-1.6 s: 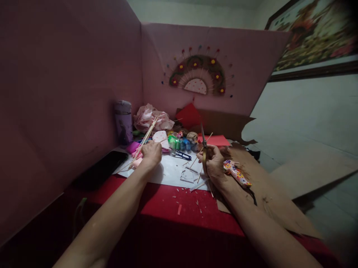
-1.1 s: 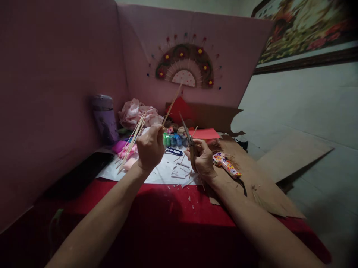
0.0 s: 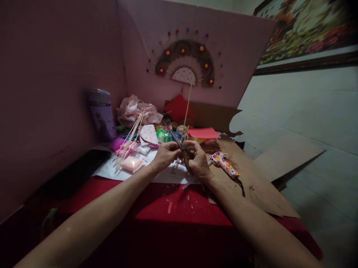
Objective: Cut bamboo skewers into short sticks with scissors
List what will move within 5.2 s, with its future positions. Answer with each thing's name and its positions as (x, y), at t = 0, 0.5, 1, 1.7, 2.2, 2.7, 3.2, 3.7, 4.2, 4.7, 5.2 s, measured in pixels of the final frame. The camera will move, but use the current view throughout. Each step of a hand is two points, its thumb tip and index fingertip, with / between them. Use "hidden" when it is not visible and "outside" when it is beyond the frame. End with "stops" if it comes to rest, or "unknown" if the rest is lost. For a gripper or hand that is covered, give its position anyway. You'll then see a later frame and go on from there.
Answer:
gold-handled scissors: (182, 147) (179, 149) (199, 140) (205, 139) (214, 139) (195, 143) (206, 140) (200, 143) (197, 144) (195, 147) hidden
bamboo skewer: (185, 123) (179, 121) (182, 123) (178, 120) (189, 122) (178, 131) (192, 121) (194, 121) (190, 123) (185, 131) (182, 129)
short bamboo stick: (178, 156) (178, 151) (179, 145) (179, 138) hidden hidden hidden hidden (187, 133) (188, 134) (178, 151)
left hand: (186, 151)/(184, 151) (180, 153)/(181, 151) (181, 155)/(180, 154) (183, 157)/(181, 157) (182, 160)/(181, 162) (183, 157)/(181, 157) (183, 164)/(185, 165) (182, 165)/(185, 166) (192, 135)/(193, 136) (193, 134)/(190, 141) (186, 135)/(186, 141)
right hand: (178, 158)/(184, 143) (177, 160)/(180, 147) (189, 146)/(196, 142) (193, 143)/(201, 140) (202, 140)/(209, 137) (187, 149)/(193, 142) (192, 143)/(198, 136) (185, 147)/(192, 140) (183, 146)/(190, 138) (183, 148)/(187, 141) unknown

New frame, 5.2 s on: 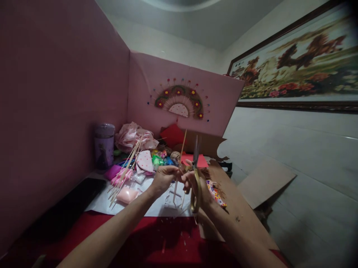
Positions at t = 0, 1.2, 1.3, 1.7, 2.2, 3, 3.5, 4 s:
bamboo skewer: (180, 165) (170, 168) (171, 169) stops
short bamboo stick: (176, 186) (146, 204) hidden hidden hidden hidden hidden hidden
left hand: (183, 172)/(183, 176) (173, 170)/(171, 177) (173, 171)/(171, 178) (172, 173)/(170, 179) stops

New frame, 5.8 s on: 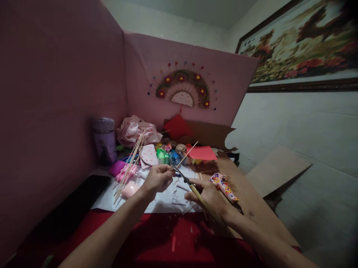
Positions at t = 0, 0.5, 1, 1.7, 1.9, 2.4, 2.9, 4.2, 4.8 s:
gold-handled scissors: (192, 187) (192, 186) (206, 163) (218, 158) (215, 161) (182, 181) (176, 184) stops
bamboo skewer: (176, 169) (174, 168) (174, 157) (184, 170) (181, 167) (173, 161) (179, 168) (183, 175) (180, 173)
short bamboo stick: (149, 207) (150, 206) hidden hidden hidden hidden (148, 198) (145, 200) (142, 197)
left hand: (176, 171)/(172, 176) (177, 170)/(172, 175) (175, 161)/(174, 165) (184, 172)/(180, 182) (180, 169)/(177, 178) (173, 165)/(172, 172) (179, 171)/(178, 178) (182, 176)/(180, 185) (177, 171)/(174, 181)
right hand: (182, 196)/(186, 193) (183, 197)/(187, 191) (193, 166)/(195, 158) (200, 162)/(203, 153) (200, 161)/(204, 156) (184, 184)/(177, 175) (196, 163)/(192, 164) (206, 164)/(203, 168) (197, 177)/(193, 177)

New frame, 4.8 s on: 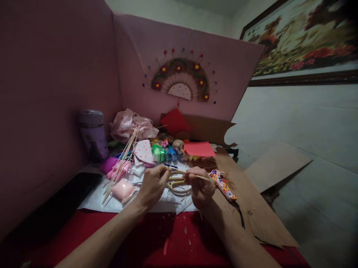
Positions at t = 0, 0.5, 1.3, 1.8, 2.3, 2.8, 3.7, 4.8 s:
gold-handled scissors: (169, 183) (169, 183) (166, 183) (160, 186) (151, 187) stops
bamboo skewer: (173, 170) (208, 161) (199, 165) (194, 168) hidden hidden hidden hidden
short bamboo stick: (131, 197) (142, 192) (144, 182) (142, 186) hidden hidden hidden hidden
left hand: (171, 169)/(167, 180) (180, 176)/(177, 183) (176, 183)/(175, 187) (170, 185)/(174, 184) (168, 182)/(170, 182) stops
right hand: (191, 175)/(187, 175) (214, 152)/(208, 160) unknown

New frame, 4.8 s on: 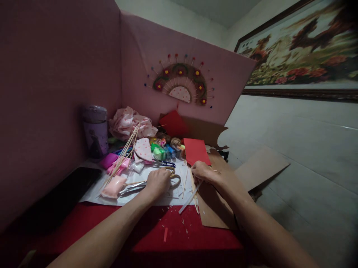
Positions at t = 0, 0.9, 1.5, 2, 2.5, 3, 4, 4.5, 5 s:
short bamboo stick: hidden hidden hidden (135, 185) (136, 184) (138, 180) (174, 176) (177, 182) (177, 183)
red paper sheet: (196, 151) (196, 138) (183, 129) (176, 129) (186, 131) stops
left hand: (168, 178)/(169, 178) (167, 178)/(168, 178) (166, 178)/(169, 178) (165, 180)/(167, 180) (167, 178)/(168, 179) (172, 171)/(169, 173) (175, 174)/(179, 172) (182, 177)/(189, 174) (182, 177)/(187, 174)
right hand: (194, 174)/(195, 179) (198, 148)/(198, 147) (195, 129)/(195, 128) (186, 129)/(181, 124) (191, 133)/(191, 142) (182, 163)/(184, 168) (183, 167)/(182, 174) (188, 173)/(178, 180) (186, 171)/(176, 175)

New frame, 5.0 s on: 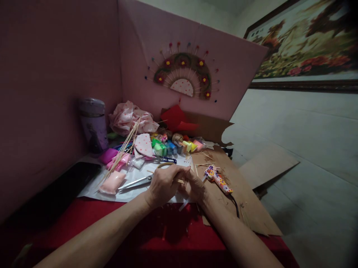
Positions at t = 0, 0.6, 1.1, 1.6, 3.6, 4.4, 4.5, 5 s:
short bamboo stick: (177, 180) (172, 172) (174, 172) (165, 177) stops
left hand: (182, 175)/(188, 171) (174, 168)/(178, 165) (174, 168)/(177, 168) (181, 175)/(182, 175) (182, 174)/(182, 175) (178, 169)/(178, 170) (181, 173)/(181, 173) (182, 175)/(180, 179)
right hand: (187, 168)/(176, 172) (187, 170)/(175, 176) (191, 159)/(177, 172) (185, 161)/(177, 176) unknown

